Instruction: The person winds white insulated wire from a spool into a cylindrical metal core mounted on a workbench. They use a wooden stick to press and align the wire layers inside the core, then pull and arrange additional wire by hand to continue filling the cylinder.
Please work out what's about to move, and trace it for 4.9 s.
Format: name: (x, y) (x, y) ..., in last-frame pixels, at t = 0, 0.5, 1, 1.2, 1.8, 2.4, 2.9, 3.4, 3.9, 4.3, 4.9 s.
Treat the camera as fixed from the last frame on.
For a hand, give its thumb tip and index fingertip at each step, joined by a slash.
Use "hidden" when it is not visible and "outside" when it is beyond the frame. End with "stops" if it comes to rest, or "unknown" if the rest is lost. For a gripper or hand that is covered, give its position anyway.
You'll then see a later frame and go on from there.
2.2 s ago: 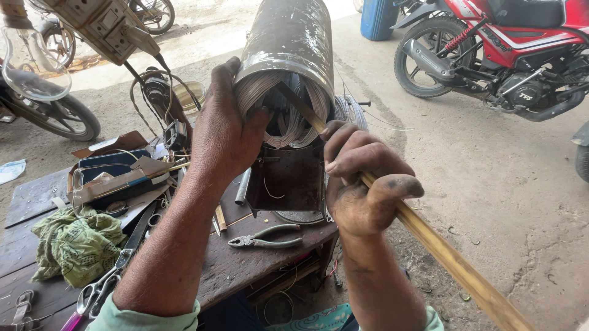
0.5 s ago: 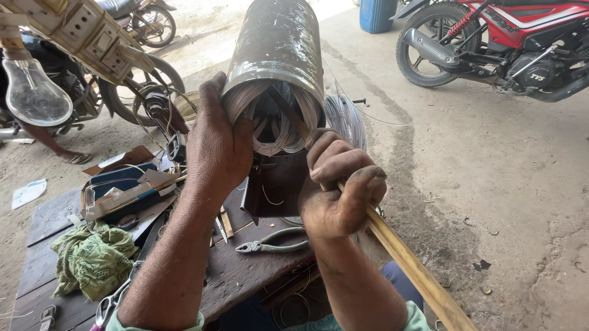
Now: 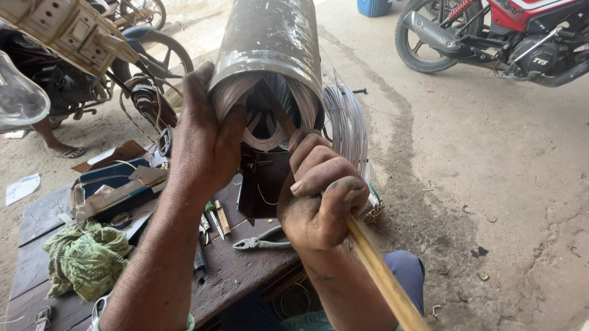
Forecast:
long wooden stick: (351, 226) (310, 225) (330, 229) (338, 235) (337, 227) (319, 225) (389, 216) (432, 193) (436, 136) (428, 141) (371, 238)
cylindrical metal core with wire windings: (269, 57) (267, 56) (270, 51) (270, 51) (267, 55) (263, 57) (269, 53) (286, 49) (268, 55) (267, 60) (267, 60)
left hand: (233, 109)/(209, 72) (233, 107)/(207, 73) (238, 110)/(210, 71) (238, 104)/(210, 64) (233, 106)/(203, 69) (235, 102)/(207, 71) (247, 109)/(216, 72) (276, 64)/(259, 18) (279, 87)/(239, 53) (310, 153)/(286, 131) (306, 163)/(304, 152)
right hand: (351, 184)/(311, 194) (384, 278)/(315, 280) (334, 194)/(291, 190) (346, 209)/(300, 207) (338, 199)/(297, 197) (375, 279)/(311, 274) outside/(437, 294) outside/(443, 187) (462, 86)/(351, 119) (409, 80)/(336, 111) (382, 198)/(332, 207)

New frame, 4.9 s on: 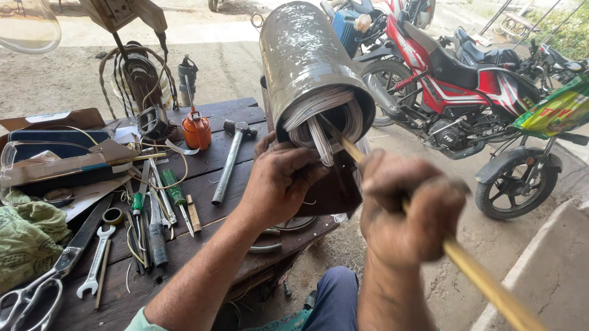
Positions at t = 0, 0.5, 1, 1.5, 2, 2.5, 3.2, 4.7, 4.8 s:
long wooden stick: (428, 225) (419, 230) (414, 222) (451, 188) (418, 215) (442, 224) (390, 221) (424, 235) (433, 229)
left hand: (323, 170)/(322, 160) (316, 192)/(324, 158) (298, 199)/(329, 155) (308, 196)/(334, 149) (315, 187)/(335, 150) (299, 197)/(316, 154) (300, 194)/(300, 156) (309, 177)/(317, 138) (306, 177)/(314, 136)
right hand: (457, 192)/(379, 203) (473, 238)/(386, 213) (464, 201)/(387, 206) (506, 195)/(425, 178) (467, 236)/(402, 221) (509, 265)/(433, 194) (457, 293)/(375, 237) (500, 254)/(420, 233) (532, 275)/(456, 256)

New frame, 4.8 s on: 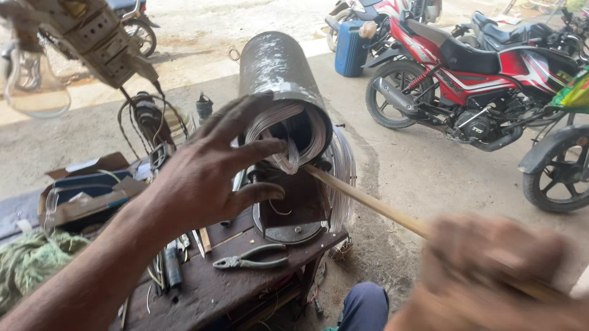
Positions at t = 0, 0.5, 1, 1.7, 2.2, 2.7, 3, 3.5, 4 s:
long wooden stick: (419, 228) (283, 251) (250, 231) stops
cylindrical metal core with wire windings: (283, 94) (283, 94) (283, 94) (285, 90) (288, 95) (286, 102) (300, 101) stops
left hand: (278, 190)/(282, 151) (203, 190)/(198, 186) (231, 151)/(224, 112) (265, 110)/(261, 92) (264, 131)/(224, 98) (259, 137)/(229, 97) (257, 146)/(224, 117) (258, 183)/(262, 159) (276, 175)/(268, 164)
right hand: (517, 268)/(437, 254) (250, 257)/(254, 245) (321, 180)/(339, 163) (306, 95)/(308, 80) (291, 116)/(293, 105) (290, 184)/(293, 159) (294, 187)/(294, 157) (300, 167)/(295, 158) (307, 162)/(306, 159)

